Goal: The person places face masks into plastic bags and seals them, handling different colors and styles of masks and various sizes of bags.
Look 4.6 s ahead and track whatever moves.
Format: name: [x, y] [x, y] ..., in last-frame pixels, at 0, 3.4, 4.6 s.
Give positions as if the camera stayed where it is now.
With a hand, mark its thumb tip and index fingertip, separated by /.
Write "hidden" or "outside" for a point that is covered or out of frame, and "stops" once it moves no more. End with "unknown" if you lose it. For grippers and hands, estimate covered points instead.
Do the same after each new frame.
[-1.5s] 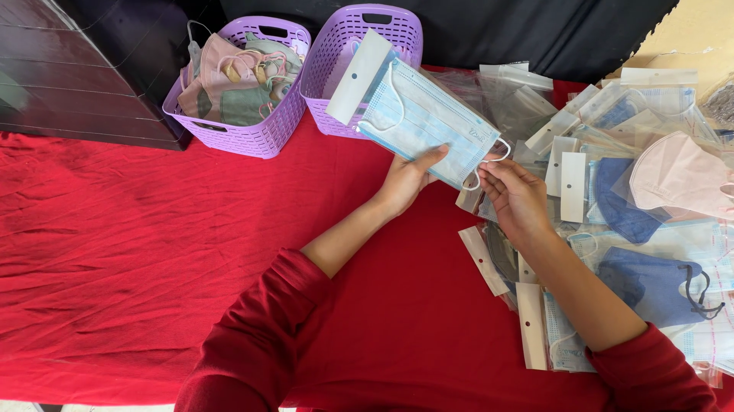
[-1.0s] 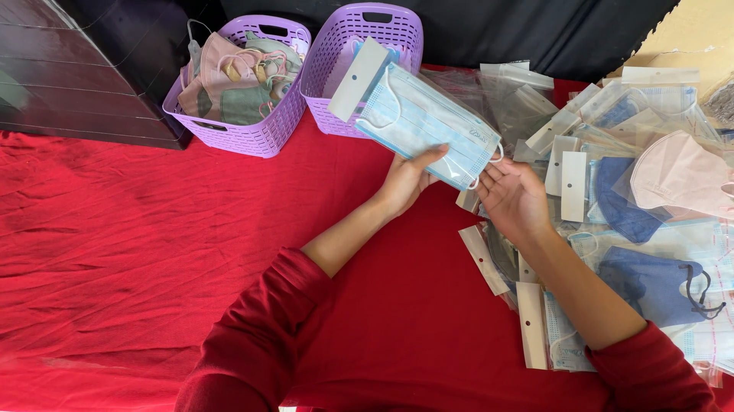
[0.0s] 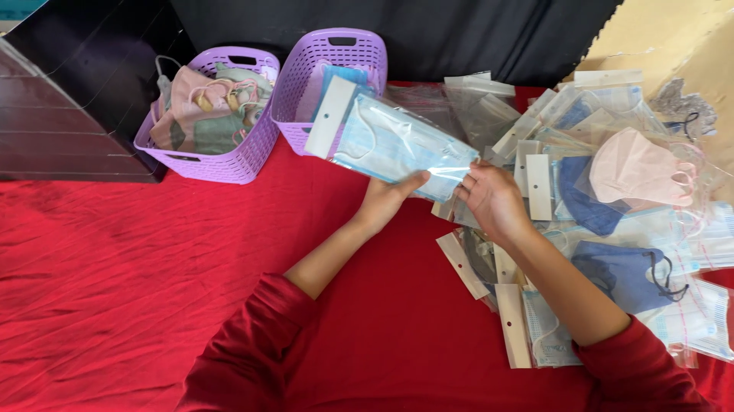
pale blue surgical mask in clear header bag: [393, 140] [624, 135] [624, 135]
left hand: [425, 171]/[422, 157] [521, 375]/[520, 382] [208, 156]/[190, 138]
right hand: [474, 165]/[464, 164] [390, 258]/[380, 223] [389, 261]/[380, 230]

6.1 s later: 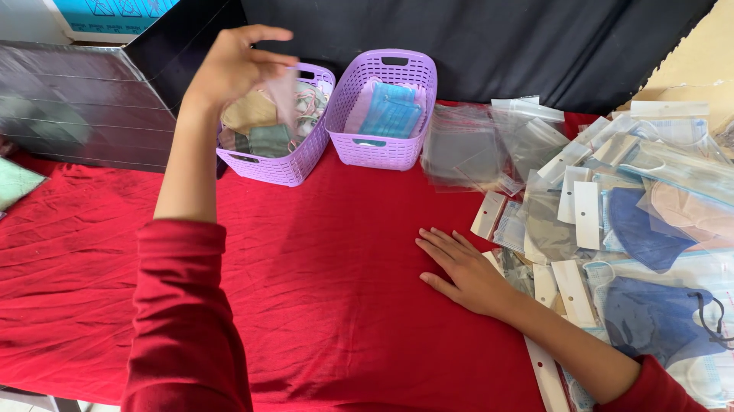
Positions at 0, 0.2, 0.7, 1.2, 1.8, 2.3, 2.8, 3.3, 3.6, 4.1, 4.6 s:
pale pink fabric mask: [282, 97] [370, 146] [427, 238] [426, 240] [424, 238] [424, 239] [458, 228] [472, 214] [480, 217] [482, 229] [481, 228]
square clear plastic bag: hidden hidden [468, 149] [467, 147] [480, 161] [474, 169] [431, 283] [425, 281] stops
left hand: [271, 74]/[289, 40] [345, 113]/[362, 75] [430, 191]/[439, 186] [459, 186]/[451, 155] [455, 165]/[463, 158] [448, 145]/[444, 150] [413, 269]/[422, 245] [470, 215]/[474, 170] [478, 202]/[488, 191] [488, 201]/[500, 194] [490, 207]/[503, 204]
right hand: [422, 276]/[414, 240] [440, 253]/[428, 226] [452, 245]/[457, 216] [452, 242]/[446, 215] [453, 243]/[446, 219] [453, 244]/[449, 219] [488, 223]/[489, 203] [494, 217]/[492, 198] [525, 189]/[524, 173] [493, 216]/[486, 213] [484, 219]/[478, 206]

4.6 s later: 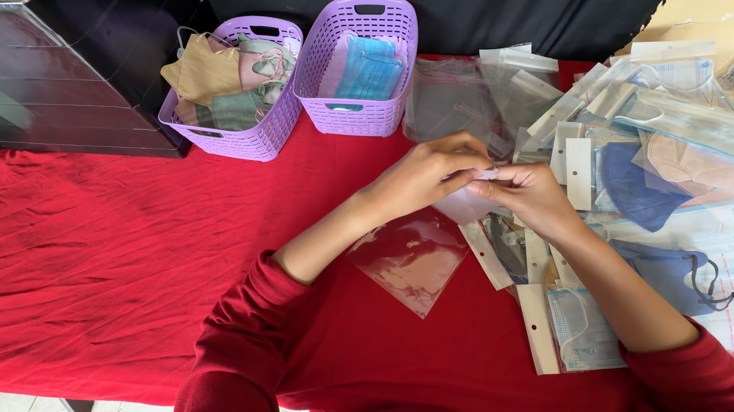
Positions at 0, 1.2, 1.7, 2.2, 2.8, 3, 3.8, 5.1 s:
pale pink fabric mask: [468, 198] [572, 117] [474, 193] [469, 182] [497, 139] [480, 157] [463, 188] [482, 154]
square clear plastic bag: [409, 259] [441, 171] [430, 148] [410, 208] [422, 198] [413, 196] [425, 203] [478, 154]
left hand: [477, 173]/[491, 170] [444, 166]/[448, 148] [469, 188]/[472, 165] [438, 192]/[435, 167] [448, 174]/[453, 154] [443, 169]/[447, 146] [450, 196]/[461, 158] [466, 160]/[468, 128]
right hand: [472, 187]/[466, 172] [602, 117]/[616, 134] [482, 181]/[481, 177] [481, 171]/[478, 169] [520, 146]/[539, 181] [506, 155]/[532, 183] [478, 181]/[472, 170] [512, 161]/[516, 148]

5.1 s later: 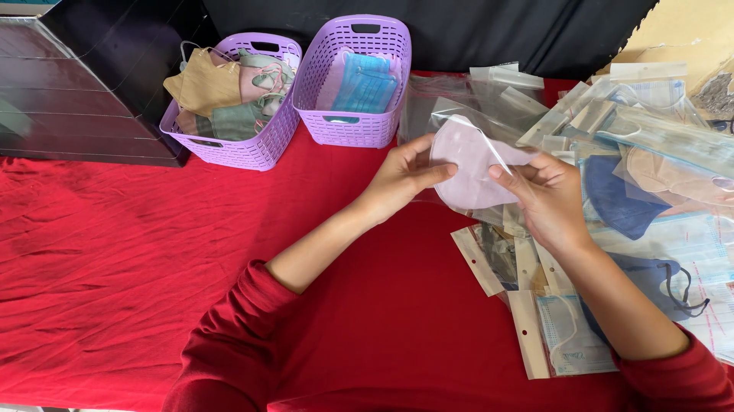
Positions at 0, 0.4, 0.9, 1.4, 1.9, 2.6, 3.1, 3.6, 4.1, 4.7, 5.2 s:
pale pink fabric mask: [474, 164] [477, 163] [467, 155] [499, 144] [634, 149] [658, 161] stops
square clear plastic bag: [470, 164] [477, 160] [469, 156] [499, 144] [636, 147] [661, 159] stops
bright blue surgical mask: [365, 85] [365, 85] [365, 85] [365, 85] [365, 85] [365, 85] [355, 66] [421, 115] [405, 223] [409, 230] [413, 222]
long clear plastic bag with white header: hidden hidden hidden hidden hidden hidden hidden hidden [455, 140] [448, 136] [458, 118]
left hand: [458, 169]/[460, 140] [460, 170]/[463, 144] [441, 144]/[446, 131] [448, 171]/[455, 149] [441, 247]/[454, 222] [352, 96]/[339, 78] [334, 77]/[324, 68] [369, 129]/[388, 103] [428, 155]/[442, 150] [464, 160]/[473, 152] [422, 100]/[434, 78]
right hand: [502, 171]/[506, 159] [499, 170]/[505, 156] [492, 171]/[487, 153] [536, 139]/[542, 124] [638, 125]/[686, 88] [418, 261]/[405, 233] [416, 258]/[403, 232] [442, 224]/[447, 176] [440, 219]/[433, 206] [438, 226]/[440, 235] [447, 213]/[442, 209]

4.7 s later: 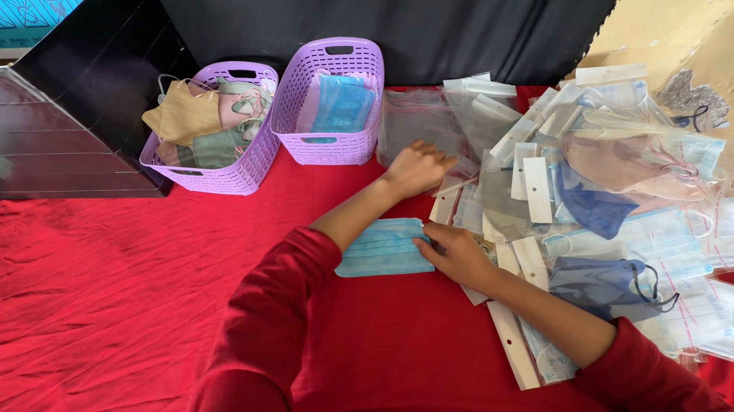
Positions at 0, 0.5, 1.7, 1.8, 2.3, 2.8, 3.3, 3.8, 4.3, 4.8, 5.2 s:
bright blue surgical mask: [384, 247] [387, 240] [491, 145] [493, 142] [422, 190] [446, 178] [449, 174] [429, 197] [430, 201] [512, 117] [461, 178]
long clear plastic bag with white header: [424, 149] [422, 135] [375, 242] [371, 250] [369, 252] [369, 252] [352, 235] [306, 204] [335, 241] [326, 209] [308, 225]
left hand: [442, 171]/[451, 162] [390, 119]/[399, 97] [422, 185]/[407, 155] [409, 171]/[397, 147] [393, 161]/[395, 140] [392, 293]/[427, 279] [405, 260]/[400, 240] [395, 231]/[381, 213] [378, 213]/[381, 205] [363, 173]/[362, 162] [353, 153]/[352, 145]
right hand: [420, 239]/[423, 248] [427, 225]/[422, 221] [544, 144]/[543, 138] [545, 144]/[542, 131] [473, 182]/[475, 163] [483, 177]/[489, 165] [485, 174]/[490, 162] [463, 186]/[469, 166] [464, 188]/[463, 179] [579, 135]/[589, 136] [507, 161]/[508, 162]

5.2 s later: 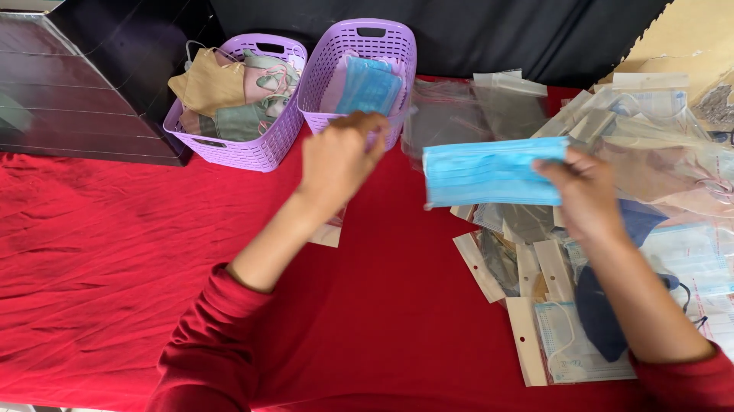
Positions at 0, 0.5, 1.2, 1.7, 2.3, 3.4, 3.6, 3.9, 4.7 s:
bright blue surgical mask: [495, 173] [452, 188] [449, 195] [467, 179] [487, 163] [425, 215] [417, 222] [421, 220] [453, 164]
long clear plastic bag with white header: [338, 206] [349, 206] [320, 190] [360, 242] [365, 220] [374, 219] [379, 222] [386, 216] [435, 149]
left hand: [383, 138]/[383, 130] [413, 188]/[414, 150] [331, 150]/[321, 146] [411, 198]/[403, 201] [395, 184]/[402, 165] [425, 197]/[433, 175] [433, 211]/[439, 191] [423, 207]/[436, 191] [442, 185]/[441, 176]
right hand: [537, 161]/[537, 162] [490, 185]/[489, 166] [484, 187]/[483, 174] [504, 180]/[506, 172] [542, 162]/[544, 153] [465, 199]/[460, 197] [455, 211]/[451, 206] [451, 216]/[449, 207] [488, 179]/[487, 175]

